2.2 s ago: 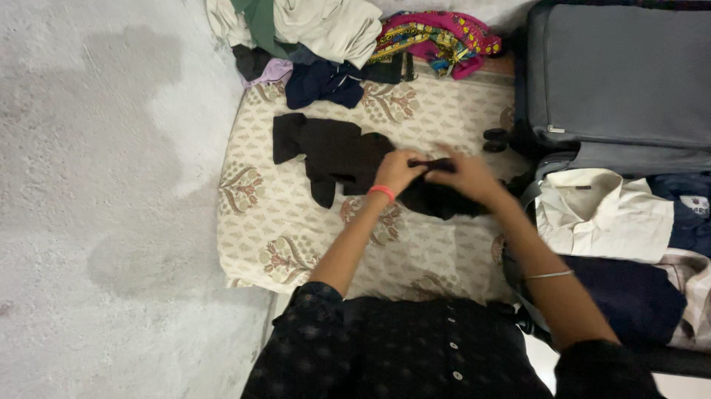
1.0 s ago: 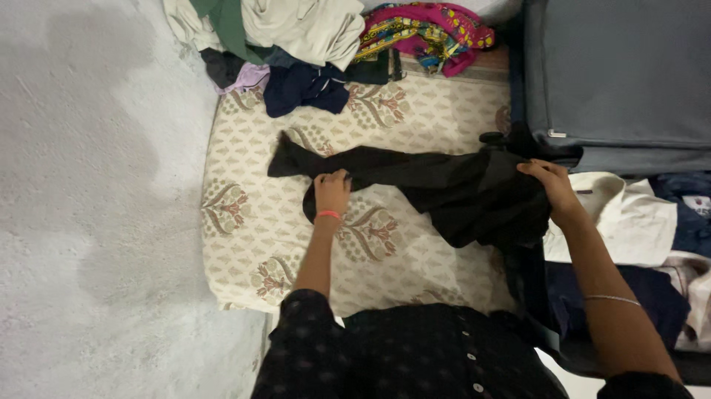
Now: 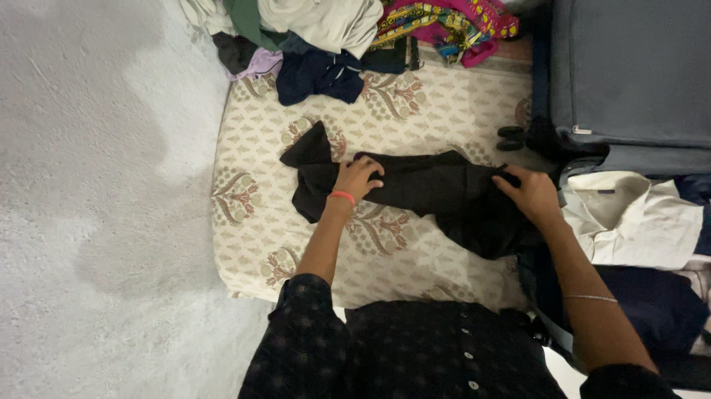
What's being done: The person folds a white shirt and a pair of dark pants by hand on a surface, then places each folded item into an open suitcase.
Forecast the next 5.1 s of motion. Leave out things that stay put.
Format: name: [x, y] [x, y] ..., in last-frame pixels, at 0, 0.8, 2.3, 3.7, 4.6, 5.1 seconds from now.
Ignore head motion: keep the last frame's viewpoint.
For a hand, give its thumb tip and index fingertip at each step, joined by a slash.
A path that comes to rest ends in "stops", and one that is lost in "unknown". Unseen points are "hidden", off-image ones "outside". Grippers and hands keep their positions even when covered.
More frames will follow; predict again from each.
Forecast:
black pants: [439, 191] [439, 189] [459, 195] [415, 230] [423, 204] [436, 166]
left hand: [383, 183]/[381, 173] [366, 183]/[366, 171] [349, 191]/[345, 179] [435, 174]/[434, 128] [387, 226]/[394, 195] [333, 174]/[316, 161]
right hand: [495, 179]/[507, 170] [505, 177]/[511, 168] [501, 156]/[515, 150] [448, 147]/[459, 127] [484, 99]/[484, 114] [576, 71]/[557, 87]

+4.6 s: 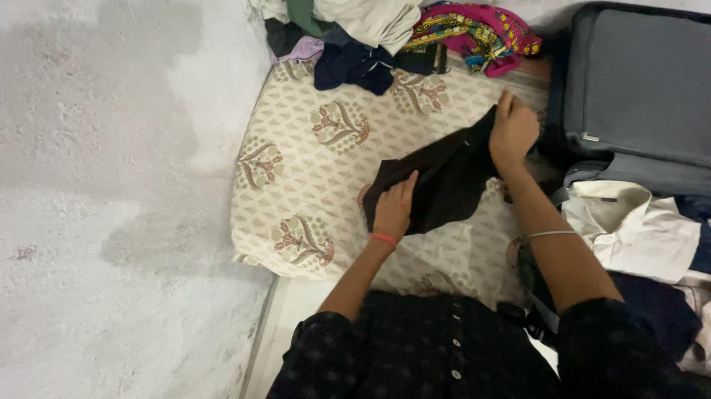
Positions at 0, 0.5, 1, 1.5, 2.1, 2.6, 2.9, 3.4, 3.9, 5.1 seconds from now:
black pants: [439, 183] [453, 155] [473, 166] [472, 173] [451, 170] [428, 162] [413, 163] [390, 118] [376, 173] [408, 165]
left hand: [403, 201]/[415, 171] [358, 152]/[345, 139] [436, 195]/[442, 166] [372, 201]/[389, 173] [335, 175]/[334, 176] [309, 135]/[300, 123] [294, 125]/[291, 111] [282, 144]/[287, 137] [290, 210]/[290, 197] [374, 182]/[373, 158]
right hand: [505, 91]/[502, 109] [585, 81]/[567, 96] [578, 114]/[567, 126] [608, 130]/[590, 147] [539, 103]/[539, 121] [543, 115]/[515, 137] [522, 139]/[506, 129] [489, 157]/[493, 139] [439, 196]/[435, 186] [391, 171]/[404, 151]

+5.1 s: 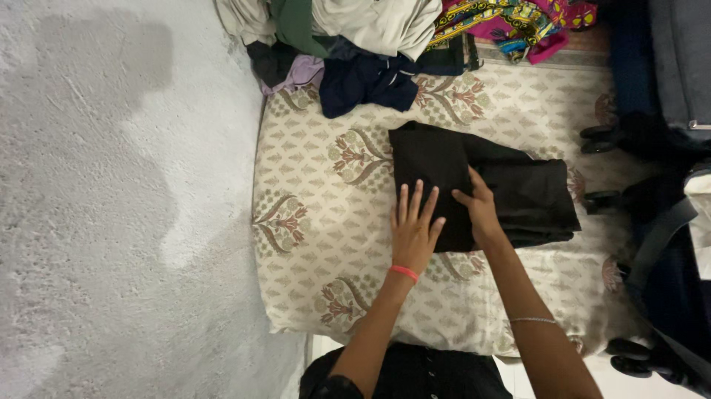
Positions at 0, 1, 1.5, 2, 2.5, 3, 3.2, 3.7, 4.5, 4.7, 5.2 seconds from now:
black pants: [478, 186] [441, 192] [462, 185] [461, 185] [441, 193] [430, 194] [439, 200] [553, 192] outside outside outside
left hand: [442, 218]/[435, 189] [425, 208]/[398, 184] [485, 227]/[481, 199] [464, 232]/[442, 205] [359, 201]/[381, 198] [401, 215]/[381, 200] [408, 210]/[398, 195] [506, 201]/[484, 176] outside [707, 274]/[689, 256] outside
right hand: [452, 193]/[461, 164] [425, 208]/[416, 194] [493, 205]/[488, 191] [472, 205]/[486, 176] [442, 213]/[443, 204] [432, 210]/[435, 203] [465, 202]/[443, 193] [613, 202]/[588, 187] outside outside outside

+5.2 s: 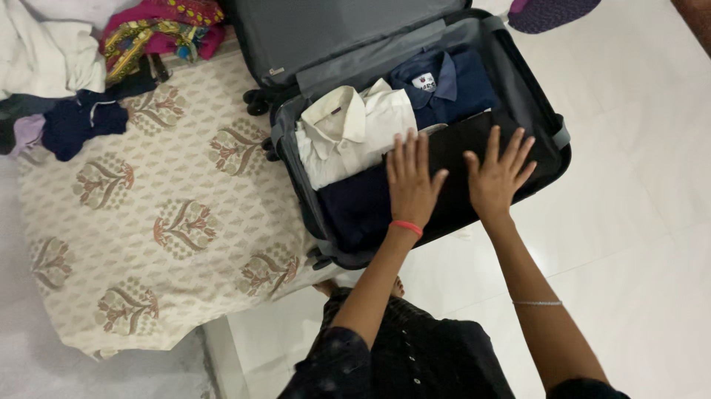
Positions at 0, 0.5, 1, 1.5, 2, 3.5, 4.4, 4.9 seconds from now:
black pants: [458, 168] [445, 159] [459, 158] [466, 184] [462, 185] [458, 163] [462, 164] [466, 173]
left hand: [447, 171]/[420, 134] [443, 186]/[413, 150] [438, 182]/[400, 152] [419, 187]/[384, 156] [379, 151]/[414, 165] [428, 175]/[412, 141] [443, 215]/[429, 159] [440, 212]/[427, 164]
right hand: [467, 155]/[498, 128] [441, 162]/[484, 138] [428, 149]/[445, 121] [438, 193]/[427, 167] [506, 133]/[502, 113] [476, 145]/[486, 117] [508, 164]/[510, 157] [454, 163]/[475, 132]

